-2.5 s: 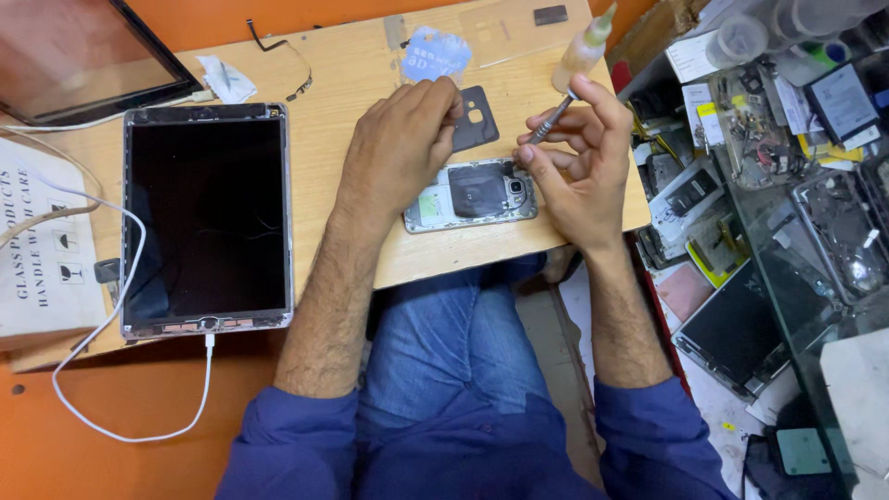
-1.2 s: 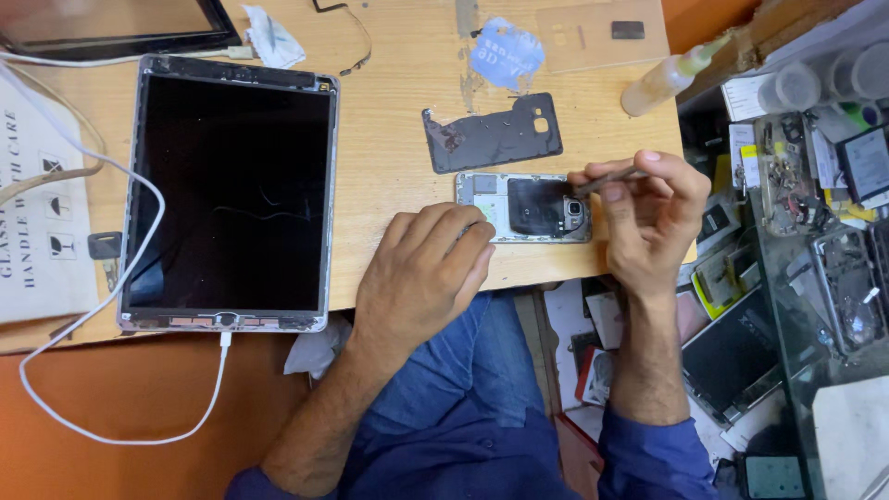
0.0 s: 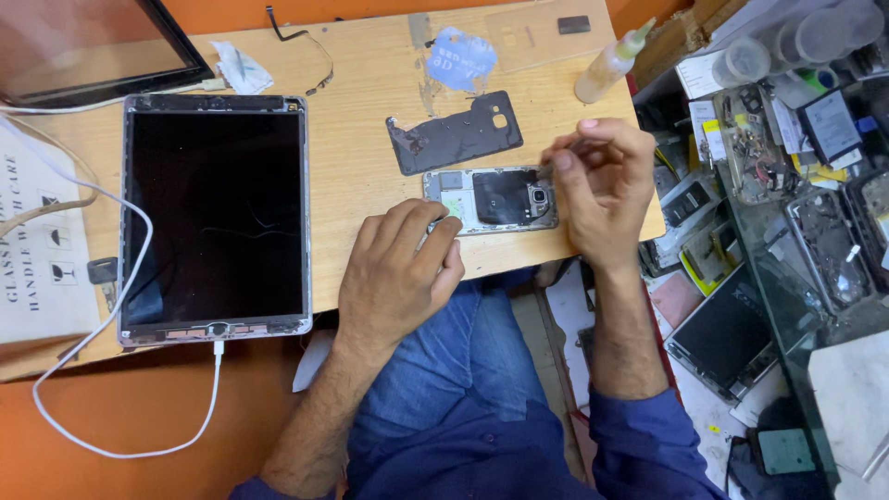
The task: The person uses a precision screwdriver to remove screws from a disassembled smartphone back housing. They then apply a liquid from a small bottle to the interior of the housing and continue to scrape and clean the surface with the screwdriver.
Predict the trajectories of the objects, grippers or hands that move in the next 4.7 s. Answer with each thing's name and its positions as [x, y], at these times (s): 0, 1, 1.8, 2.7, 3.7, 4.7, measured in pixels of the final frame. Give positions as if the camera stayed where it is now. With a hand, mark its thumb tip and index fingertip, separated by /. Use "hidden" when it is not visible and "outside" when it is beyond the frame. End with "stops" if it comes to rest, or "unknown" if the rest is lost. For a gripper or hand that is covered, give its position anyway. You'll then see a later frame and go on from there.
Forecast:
silver precision screwdriver: [572, 147] [582, 162] [561, 194] [538, 213] [522, 210] [536, 198]
left hand: [453, 247]/[452, 225] [498, 222]/[489, 204] [524, 187]/[522, 177] [470, 248]/[471, 225] [467, 240]/[462, 220] [473, 241]/[464, 221]
right hand: [557, 155]/[588, 126] [572, 170]/[638, 134] [543, 213]/[591, 164] [535, 221]/[577, 196] [520, 215]/[545, 186] [521, 211]/[563, 171]

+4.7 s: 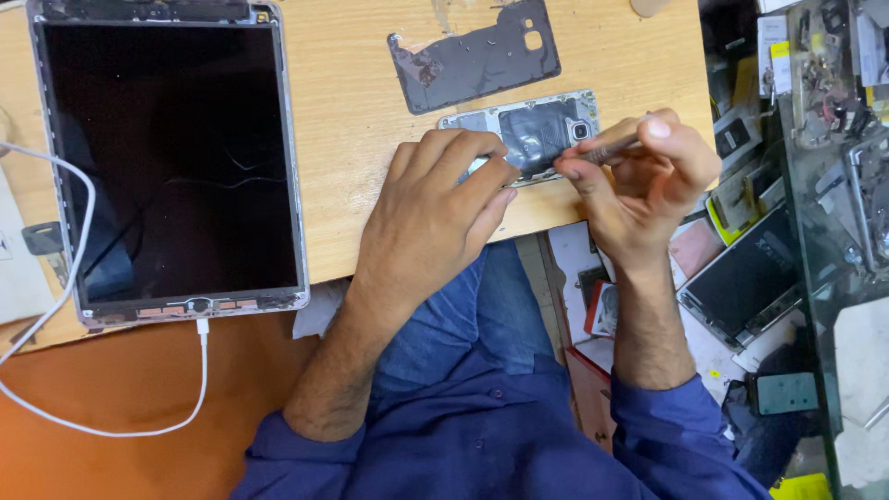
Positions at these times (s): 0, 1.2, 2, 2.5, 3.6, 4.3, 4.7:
silver precision screwdriver: [601, 151] [615, 161] [596, 164] [610, 162] [611, 167] [712, 70] [708, 80]
left hand: [513, 199]/[506, 174] [511, 197]/[509, 172] [507, 193]/[504, 166] [509, 193]/[505, 169] [537, 199]/[528, 174] [572, 151]/[559, 150] [573, 155]/[558, 154]
right hand: [573, 162]/[654, 122] [573, 169]/[668, 143] [569, 165]/[642, 146] [575, 167]/[663, 147] [582, 185]/[680, 148] [683, 83]/[803, 19] [686, 91]/[801, 31]

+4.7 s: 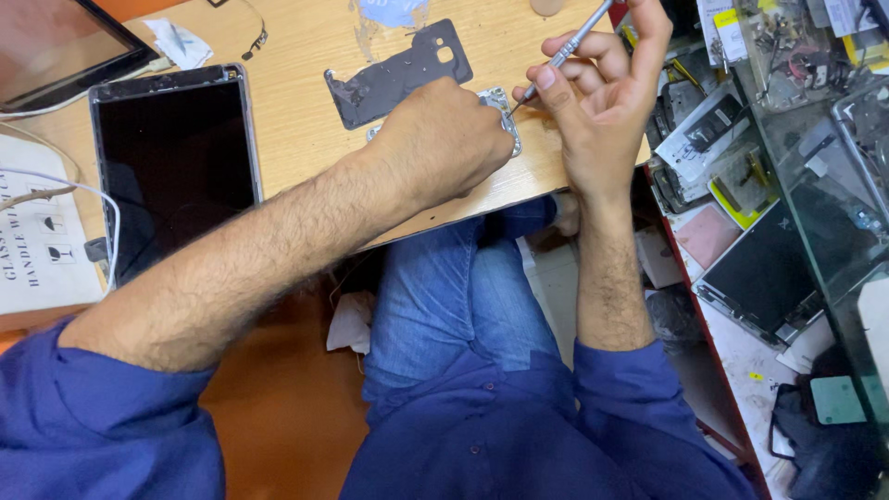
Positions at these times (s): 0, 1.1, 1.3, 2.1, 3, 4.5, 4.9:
silver precision screwdriver: [563, 54] [489, 114] [354, 163] [322, 170] [324, 177] stops
small squeeze bottle with green nozzle: [547, 6] [547, 6] [547, 6] [557, 34] [505, 95] [552, 81] [574, 18]
left hand: [475, 147]/[464, 149] [446, 174]/[435, 116] [366, 158]/[407, 150] [328, 167]/[332, 152] [338, 168]/[338, 163] [342, 172]/[336, 165] [344, 173]/[341, 172]
right hand: [541, 69]/outside [476, 142]/[513, 102] [443, 213]/[447, 183] [519, 65]/[529, 9] [489, 119]/[473, 73] [550, 108]/[545, 59] [564, 36]/outside

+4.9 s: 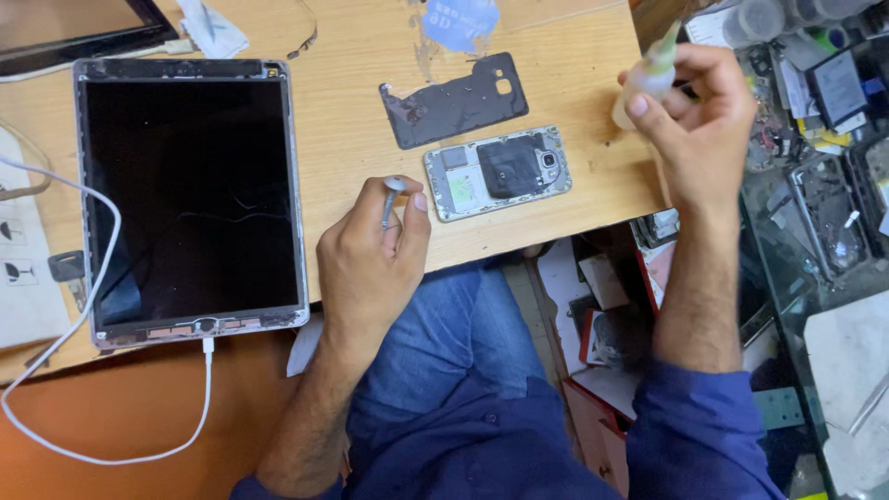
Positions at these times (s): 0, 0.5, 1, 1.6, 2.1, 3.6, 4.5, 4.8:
silver precision screwdriver: [389, 203] [391, 213] [631, 274] [575, 173] [548, 188] [548, 206] [549, 198] [574, 180]
small squeeze bottle with green nozzle: [646, 85] [565, 75] stops
left hand: [420, 197]/[411, 194] [398, 220]/[396, 189] [542, 314]/[535, 250] [465, 227]/[413, 135] [460, 225]/[409, 137] [461, 230]/[414, 149] stops
right hand: [631, 98]/[667, 58] [620, 90]/[674, 47] [671, 249]/[645, 238] [548, 188]/[636, 144] [533, 200]/[582, 166] [527, 219]/[577, 193] [529, 214]/[584, 180] [540, 194]/[618, 153]

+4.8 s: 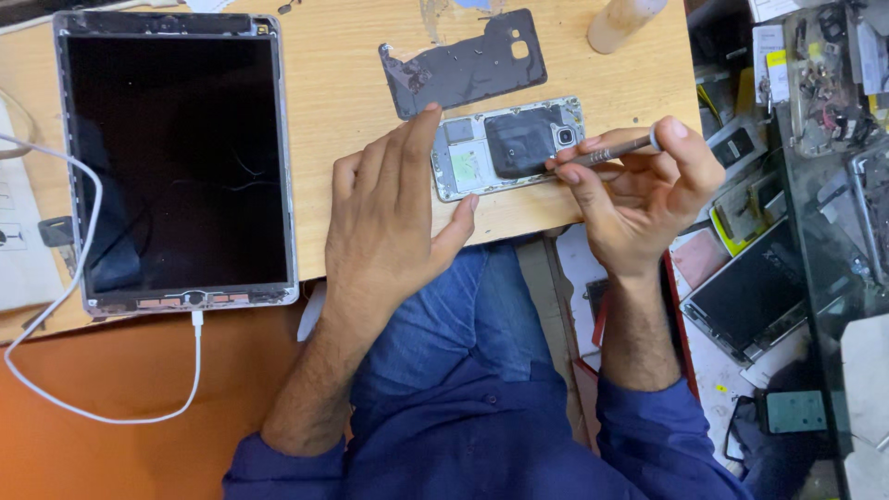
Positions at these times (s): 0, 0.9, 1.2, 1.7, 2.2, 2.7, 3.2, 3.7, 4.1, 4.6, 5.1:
silver precision screwdriver: [604, 154] [576, 170] [576, 171] [566, 173] [555, 168] [572, 167] [569, 161] [597, 141] [656, 67] [670, 80] [670, 84]
left hand: [470, 202]/[426, 109] [465, 194]/[421, 105] [466, 194]/[421, 108] [464, 195]/[420, 111] [466, 193]/[420, 107] [466, 195]/[419, 105] [467, 195]/[421, 104] [468, 195]/[425, 105] [530, 164]/[532, 155] [538, 144]/[532, 142] [529, 149]/[533, 141]
right hand: [563, 165]/[661, 127] [552, 170]/[623, 154] [542, 171]/[615, 158] [554, 180]/[597, 156] [544, 179]/[584, 148] [556, 178]/[615, 153] [555, 176]/[609, 143] [569, 157]/[676, 113] [627, 92]/[743, 38] [648, 83]/[724, 48] [652, 85]/[729, 53]

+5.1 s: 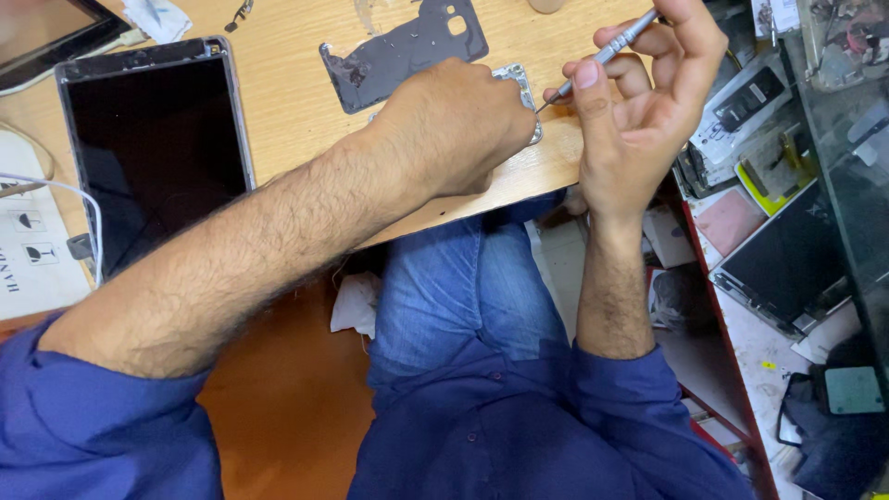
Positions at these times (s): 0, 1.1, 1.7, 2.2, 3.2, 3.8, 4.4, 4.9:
silver precision screwdriver: [601, 57] [452, 130] [420, 151] [420, 143] [401, 142] [492, 76] [549, 42] [551, 51]
left hand: [477, 146]/[481, 138] [324, 56]/[337, 31] [387, 196]/[351, 152] [391, 195]/[353, 149] [390, 193]/[352, 150] [392, 185]/[376, 170] [429, 154]/[418, 158] [425, 152]/[416, 155]
right hand: [580, 63]/[663, 11] [441, 153]/[477, 91] [427, 162]/[416, 122] [426, 154]/[438, 111] [412, 161]/[418, 118] [474, 102]/[542, 29] [509, 60]/outside [519, 68]/outside

